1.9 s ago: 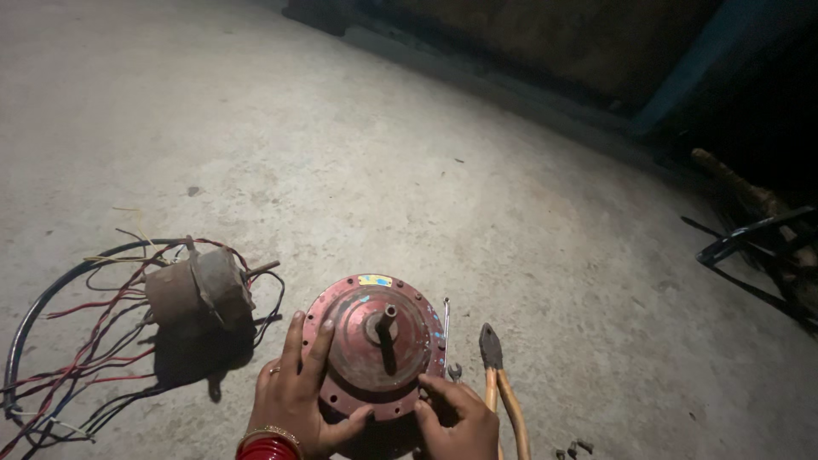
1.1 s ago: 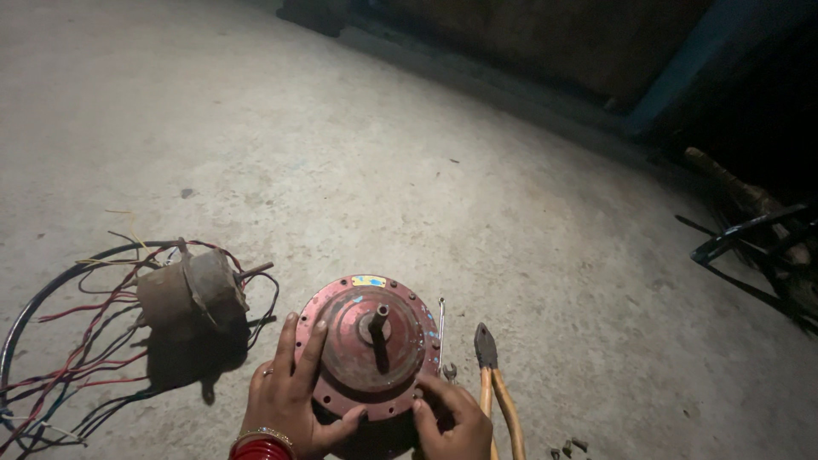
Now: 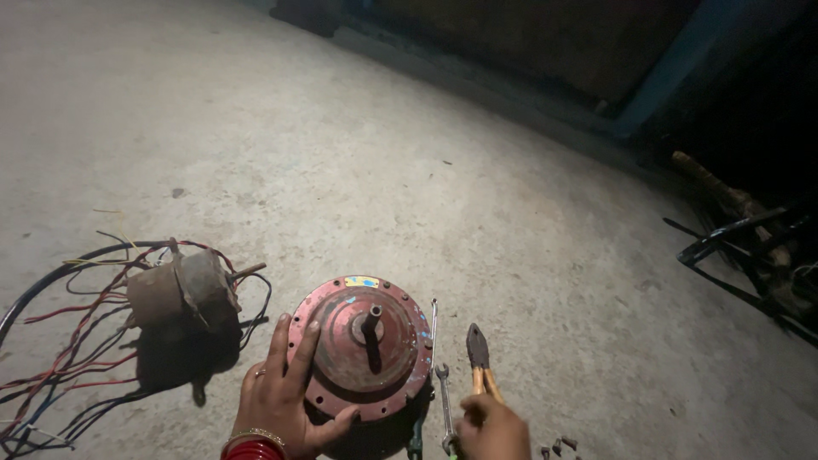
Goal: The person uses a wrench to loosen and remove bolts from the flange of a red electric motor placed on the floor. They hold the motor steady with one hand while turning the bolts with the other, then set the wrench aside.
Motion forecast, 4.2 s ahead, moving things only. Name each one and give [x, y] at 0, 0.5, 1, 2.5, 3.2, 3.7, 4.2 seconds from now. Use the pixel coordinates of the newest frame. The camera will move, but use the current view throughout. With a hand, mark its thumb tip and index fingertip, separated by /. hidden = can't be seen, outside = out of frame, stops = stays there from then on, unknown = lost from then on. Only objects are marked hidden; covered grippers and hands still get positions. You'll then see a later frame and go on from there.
small silver wrench: [446, 406] [446, 406] [446, 406] [446, 404] [456, 400] [467, 424] [492, 435]
right hand: [459, 416]/[465, 399] [433, 402]/[444, 371] [418, 408]/[427, 373] [446, 424]/[458, 402] [454, 415]/[473, 397] [466, 436]/[479, 434] [476, 431]/[487, 428]

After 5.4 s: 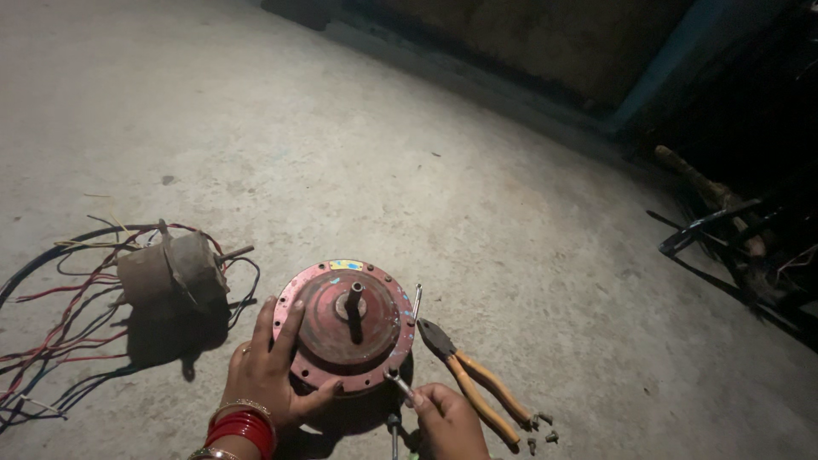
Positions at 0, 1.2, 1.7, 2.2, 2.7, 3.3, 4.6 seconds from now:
right hand: [415, 399]/[411, 407] [426, 396]/[418, 397] [423, 399]/[413, 410] [395, 406]/[386, 410] [387, 392]/[379, 388] [414, 402]/[409, 413] [401, 397]/[395, 410]

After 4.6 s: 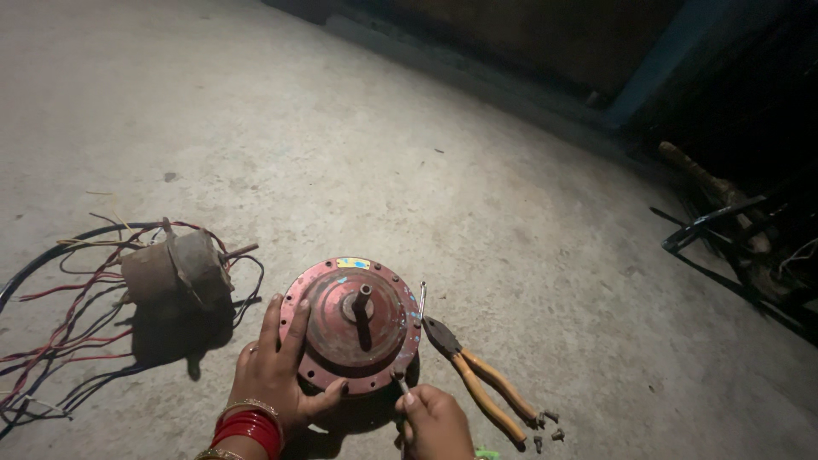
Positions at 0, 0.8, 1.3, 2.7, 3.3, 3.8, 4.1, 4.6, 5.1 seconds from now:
small silver wrench: [405, 390] [391, 399] [408, 396] [406, 395] [397, 399] [398, 397] [397, 401] [420, 396] [434, 369]
right hand: [408, 396]/[401, 409] [390, 409]/[387, 404] [409, 402]/[405, 403] [407, 402]/[397, 409] [396, 406]/[388, 409] [394, 407]/[391, 411] [390, 409]/[387, 404] [427, 400]/[421, 405] [445, 394]/[449, 385]

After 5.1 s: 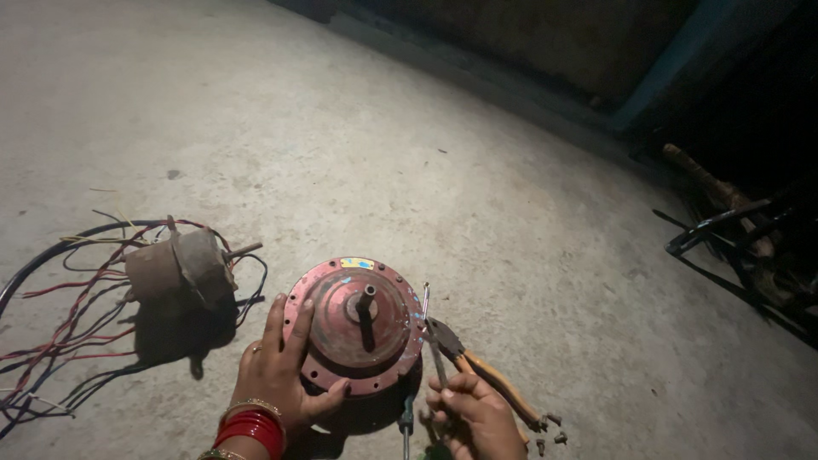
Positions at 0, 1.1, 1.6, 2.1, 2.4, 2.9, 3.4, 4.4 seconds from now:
small silver wrench: [438, 367] [416, 395] [417, 391] [412, 398] [428, 405] [459, 390] [435, 382] [426, 393]
right hand: [449, 392]/[453, 382] [423, 403]/[418, 404] [423, 399]/[418, 398] [413, 407]/[410, 409] [434, 420]/[433, 399] [456, 376]/[450, 370] [434, 398]/[426, 397] [434, 405]/[422, 409]

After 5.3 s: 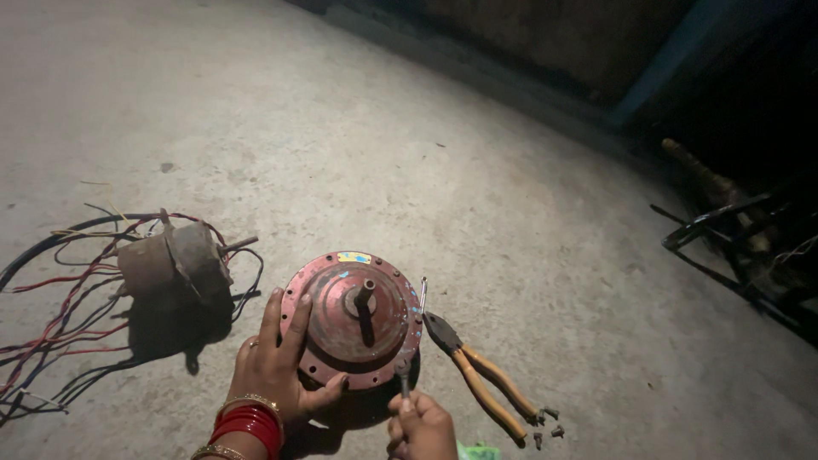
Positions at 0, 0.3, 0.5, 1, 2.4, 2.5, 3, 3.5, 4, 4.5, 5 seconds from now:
small silver wrench: [405, 386] [392, 383] [386, 380] [435, 383] [404, 383] [402, 384] [387, 381] [396, 377] [428, 380] [420, 385] [413, 383]
right hand: [402, 403]/[396, 406] [382, 392]/[373, 393] [382, 388]/[367, 385] [439, 396]/[427, 396] [402, 397]/[395, 401] [398, 396]/[391, 398] [381, 379]/[367, 377] [392, 371]/[382, 364] [433, 389]/[423, 398] [426, 395]/[419, 406] [410, 393]/[405, 409]

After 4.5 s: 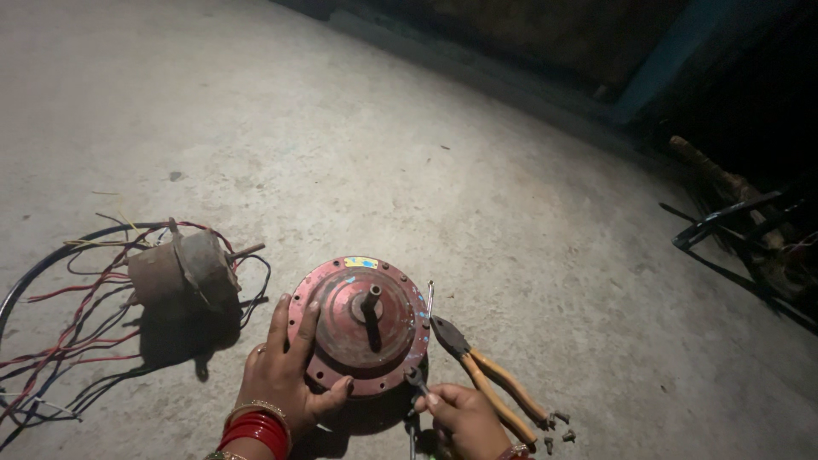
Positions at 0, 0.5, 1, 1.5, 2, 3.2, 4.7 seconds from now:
small silver wrench: [424, 390] [418, 388] [399, 387] [384, 395] [436, 383] [442, 377] [412, 403]
right hand: [431, 400]/[424, 411] [415, 397]/[410, 414] [394, 391]/[379, 399] [393, 380]/[371, 377] [452, 384]/[447, 385] [453, 376]/[459, 388] [413, 418]/[404, 419]

